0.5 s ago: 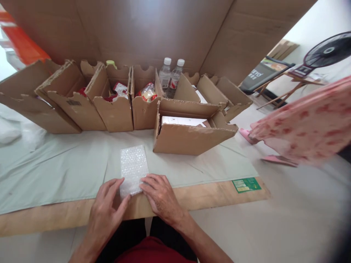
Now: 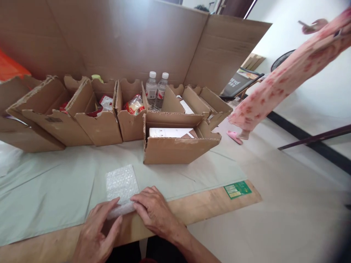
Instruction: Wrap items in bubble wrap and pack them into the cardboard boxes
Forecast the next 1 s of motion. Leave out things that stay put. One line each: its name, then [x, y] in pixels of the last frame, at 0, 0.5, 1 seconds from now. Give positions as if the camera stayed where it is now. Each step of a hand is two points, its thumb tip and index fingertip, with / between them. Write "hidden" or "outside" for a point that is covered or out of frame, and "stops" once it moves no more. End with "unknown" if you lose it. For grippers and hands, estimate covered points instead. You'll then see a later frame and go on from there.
clear bubble wrap strip: [122, 190] [121, 199] [124, 206]
left hand: [119, 216]/[120, 201] [110, 204]/[109, 195] [113, 202]/[111, 181]
right hand: [134, 206]/[129, 204] [135, 210]/[134, 198] [132, 192]/[128, 183]

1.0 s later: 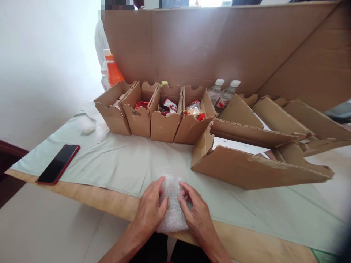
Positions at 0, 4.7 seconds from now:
smartphone in red case: [59, 164] [65, 153]
left hand: [162, 195]/[162, 177] [72, 159]/[54, 146]

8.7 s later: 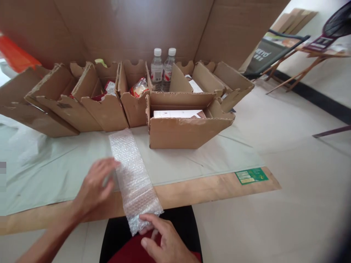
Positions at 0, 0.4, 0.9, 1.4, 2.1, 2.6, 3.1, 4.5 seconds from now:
clear bubble wrap strip: [134, 180] [125, 163] [122, 161] [125, 167] [128, 171] [136, 202] [155, 187] [212, 114]
cardboard box with white carton: [186, 123] [186, 123] [186, 123] [186, 123] [186, 123] [186, 123] [186, 123] [180, 126]
left hand: [113, 177]/[122, 163] [119, 191]/[123, 185] [120, 184]/[113, 170] [121, 188]/[120, 178] [112, 192]/[108, 181] [125, 199]/[134, 188] [157, 207]/[145, 182] [169, 132]/[179, 118]
right hand: [143, 244]/[137, 219] [147, 212]/[141, 191] [142, 184]/[135, 184] [140, 191]/[135, 188] [136, 185]/[133, 178] [148, 191]/[148, 176] [148, 205]/[149, 188] [214, 115]/[207, 118]

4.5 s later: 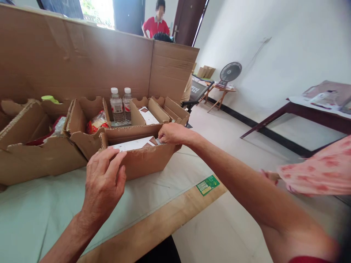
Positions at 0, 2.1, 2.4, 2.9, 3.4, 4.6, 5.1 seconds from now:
clear bubble wrap strip: [160, 141] [155, 178] [155, 178] [155, 178] [155, 178] hidden hidden
cardboard box with white carton: [140, 152] [89, 202] [142, 174] [146, 156] [127, 138] [100, 127] [100, 127]
left hand: [123, 165]/[128, 151] [76, 220]/[60, 201] [114, 176]/[105, 158] [139, 184]/[130, 165] [127, 172]/[119, 159] [113, 181]/[107, 169] [82, 223]/[78, 206]
right hand: [164, 140]/[160, 143] [142, 196]/[145, 168] [178, 194]/[182, 172] [160, 181]/[162, 171] [143, 160]/[147, 155] [95, 137]/[93, 134] [86, 142]/[87, 130]

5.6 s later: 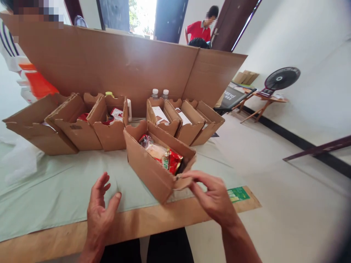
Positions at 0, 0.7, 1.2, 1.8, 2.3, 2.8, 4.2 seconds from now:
cardboard box with red and yellow snack packet: [158, 161] [163, 149] [161, 146] stops
clear bubble wrap strip: hidden hidden [18, 155] [24, 199] [137, 199] [146, 219] [131, 199]
left hand: [118, 190]/[106, 175] [145, 172]/[132, 154] [49, 172]/[35, 166] [31, 201]/[33, 195] [144, 223]/[146, 205] [136, 216]/[141, 206] [126, 224]/[130, 210]
right hand: [188, 178]/[180, 177] [179, 159]/[181, 153] [181, 173]/[181, 167] [168, 186]/[165, 181] [158, 201]/[157, 185] [163, 260]/[155, 240] [145, 218]/[139, 217]

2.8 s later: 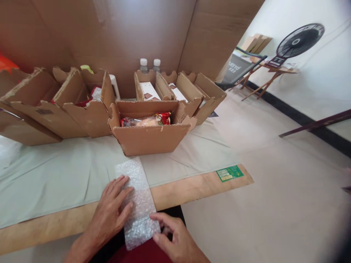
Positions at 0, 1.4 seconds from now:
clear bubble wrap strip: [137, 202] [119, 186]
left hand: [129, 199]/[134, 189] [118, 207]/[120, 195]
right hand: [155, 235]/[149, 218] [137, 201]/[131, 200]

